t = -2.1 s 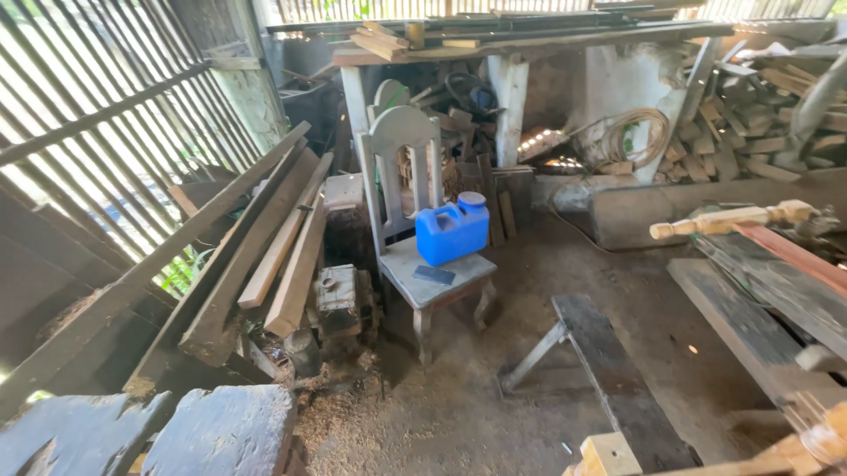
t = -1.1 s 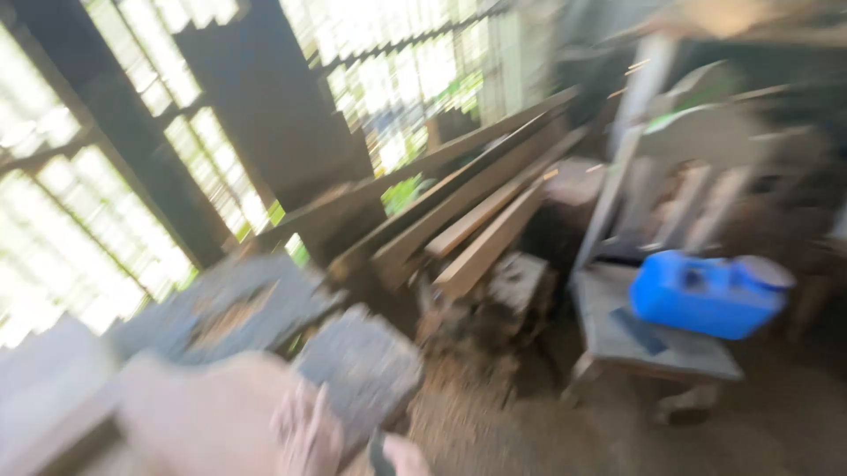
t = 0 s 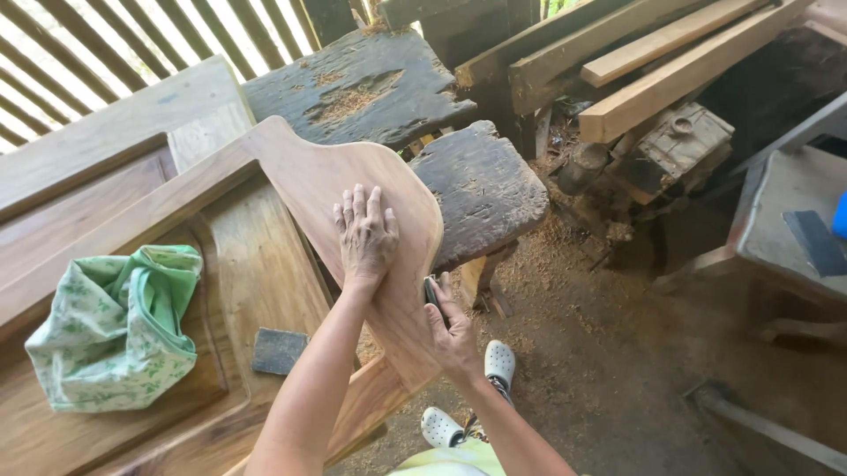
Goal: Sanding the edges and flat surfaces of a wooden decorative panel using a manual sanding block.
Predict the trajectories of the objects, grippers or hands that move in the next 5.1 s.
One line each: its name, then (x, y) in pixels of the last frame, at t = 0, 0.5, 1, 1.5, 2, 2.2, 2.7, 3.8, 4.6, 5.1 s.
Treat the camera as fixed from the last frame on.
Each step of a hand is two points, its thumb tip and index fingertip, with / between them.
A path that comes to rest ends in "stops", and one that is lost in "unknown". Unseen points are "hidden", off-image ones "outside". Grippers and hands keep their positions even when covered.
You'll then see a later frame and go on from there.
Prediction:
dark gray sanding block: (431, 294) (431, 281) (441, 241) (446, 235) (446, 207) (450, 265) (455, 248) (433, 220) (416, 184) (417, 181)
left hand: (389, 215)/(376, 190) (390, 214)/(377, 189) (390, 214)/(376, 189) (394, 214)/(379, 189) (397, 215)/(379, 190) (397, 217)/(380, 192) (398, 226)/(382, 201) (387, 234)/(376, 214) (369, 228)/(347, 207) (374, 227)/(350, 206)
right hand: (426, 307)/(427, 278) (424, 294)/(430, 260) (436, 253)/(445, 225) (439, 249)/(448, 223) (448, 227)/(446, 208) (447, 276)/(452, 246) (455, 263)/(451, 238) (440, 231)/(426, 216) (420, 197)/(407, 178) (425, 191)/(410, 177)

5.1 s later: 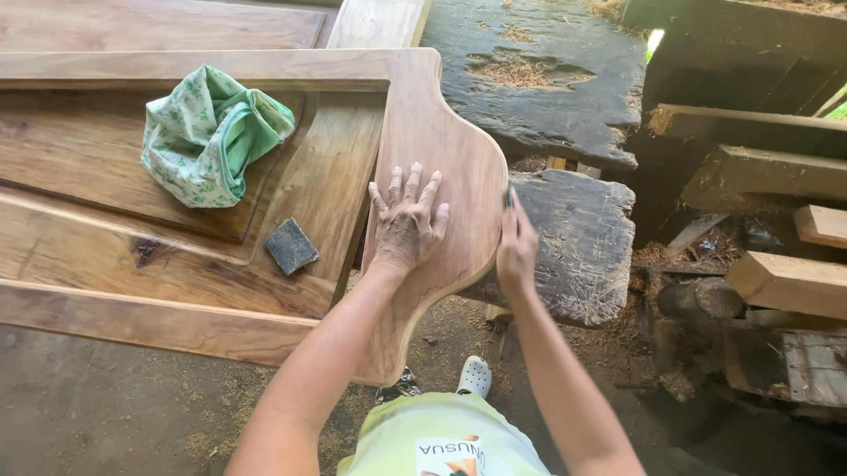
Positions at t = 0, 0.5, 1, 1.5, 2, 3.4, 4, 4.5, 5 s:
dark gray sanding block: (508, 197) (507, 194) (508, 177) (513, 188) (513, 266) (484, 287) (430, 324) (491, 271) (507, 217)
right hand: (507, 212)/(506, 188) (507, 205)/(507, 182) (507, 187)/(506, 165) (516, 204)/(513, 185) (508, 274)/(512, 250) (466, 297)/(491, 278) (425, 332)/(441, 308) (482, 278)/(498, 263) (510, 224)/(513, 206)

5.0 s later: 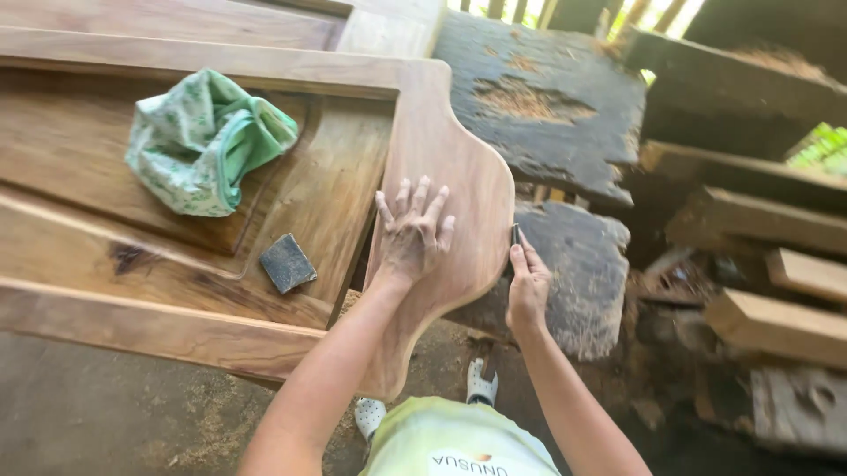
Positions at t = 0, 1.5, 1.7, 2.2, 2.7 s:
dark gray sanding block: (515, 237) (787, 294) (813, 272) (732, 233) (680, 197)
left hand: (448, 218)/(444, 189) (536, 198)/(512, 177) (669, 214)/(661, 180) (588, 208)/(566, 175) (381, 378)/(325, 356)
right hand: (518, 245)/(521, 226) (819, 297)/(797, 281) (836, 271)/(803, 253) (756, 211)/(727, 202) (695, 186)/(679, 175)

